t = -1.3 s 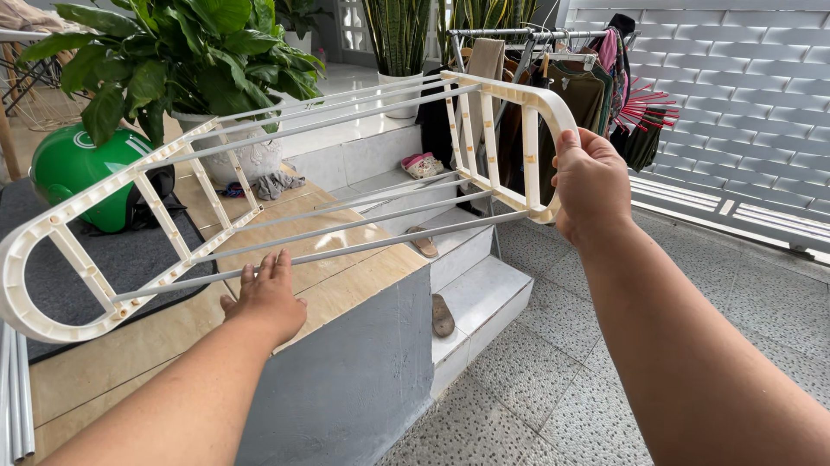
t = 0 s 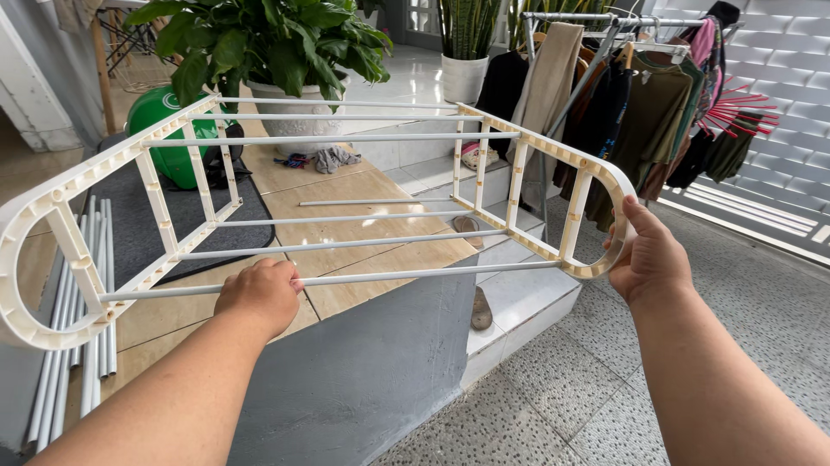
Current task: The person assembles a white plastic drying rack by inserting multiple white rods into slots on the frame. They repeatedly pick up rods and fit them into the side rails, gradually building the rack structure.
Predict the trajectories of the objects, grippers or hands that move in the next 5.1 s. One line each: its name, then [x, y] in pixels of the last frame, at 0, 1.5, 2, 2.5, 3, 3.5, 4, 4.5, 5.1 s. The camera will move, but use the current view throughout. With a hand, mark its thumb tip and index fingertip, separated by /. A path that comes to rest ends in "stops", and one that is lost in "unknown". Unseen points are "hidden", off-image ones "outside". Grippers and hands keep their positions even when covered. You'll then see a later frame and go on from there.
white plastic drying rack: [344, 194] [321, 210] [312, 216] [326, 212] [291, 216] [288, 212] [297, 222] stops
left hand: [296, 280]/[292, 285] [93, 274]/[29, 277] [79, 284]/[78, 315] [113, 292]/[106, 313] [92, 314]/[88, 334] [91, 312]/[88, 344] [114, 350]/[101, 374] [150, 427]/[142, 453] outside
right hand: [630, 197]/[624, 210] [563, 201]/[569, 215] [478, 202]/[514, 179] [436, 223]/[462, 205] [431, 245]/[449, 231] [393, 266]/[403, 244] [397, 252]/[402, 232] [364, 254]/[361, 240] [253, 361]/[257, 344]

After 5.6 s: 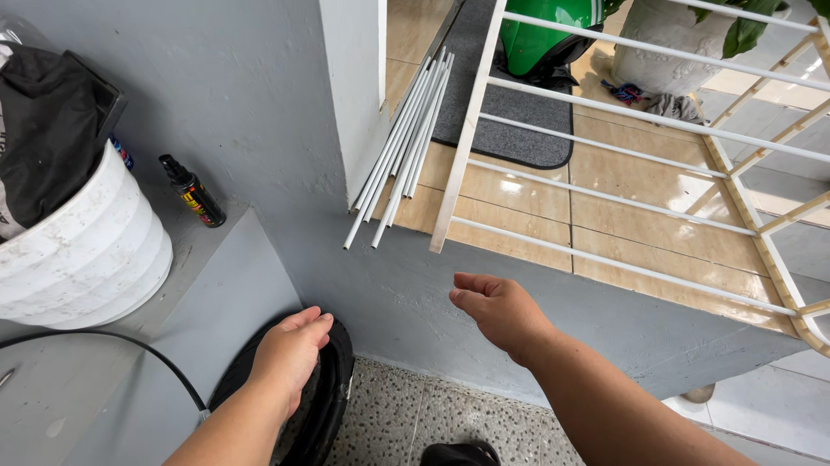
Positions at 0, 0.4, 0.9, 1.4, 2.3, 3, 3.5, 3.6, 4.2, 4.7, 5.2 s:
white rod: hidden hidden hidden [422, 81] [429, 73] [467, 59] [453, 109] [460, 122] [613, 66] [590, 99] [476, 90]
left hand: [326, 320]/[316, 312] [369, 266]/[356, 252] [400, 194]/[398, 187] [382, 178]/[388, 182] [383, 137]/[387, 152] [331, 254]/[346, 262] [311, 331]/[314, 333] [313, 325]/[314, 329] [331, 62]/outside [324, 118]/[310, 65] [368, 273]/[382, 299]
right hand: [453, 294]/[457, 280] [470, 219]/[470, 215] [483, 191]/[480, 195] [488, 196]/[484, 203] [492, 189]/[487, 196] [475, 72]/[476, 94] [461, 79]/[455, 78] [472, 87]/[467, 86] outside [792, 77]/[765, 85] [499, 78]/[487, 67]

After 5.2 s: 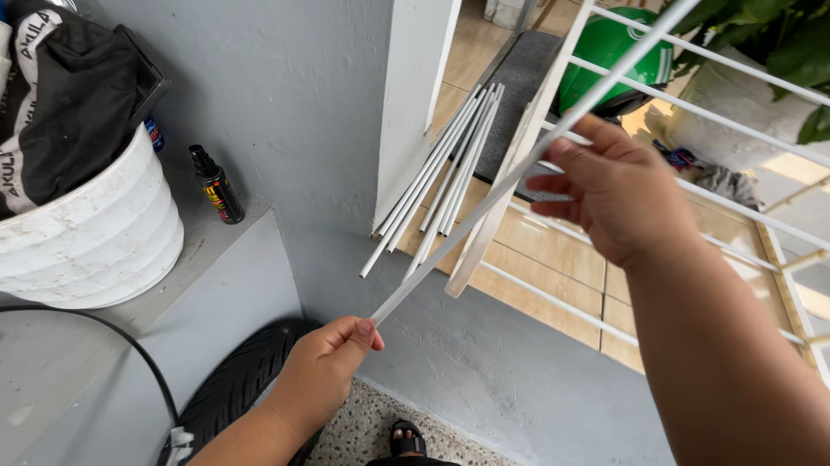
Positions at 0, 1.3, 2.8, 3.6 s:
white rod: [538, 153] [458, 181] [499, 161] [499, 161]
white rod: hidden [434, 163] [446, 151] [447, 147]
left hand: [371, 319]/[381, 348] [424, 265]/[428, 249] [404, 245]/[396, 245] [395, 249]/[384, 230]
right hand: [565, 141]/[551, 123] [502, 191]/[482, 178] [498, 197]/[478, 182] [499, 196]/[475, 180]

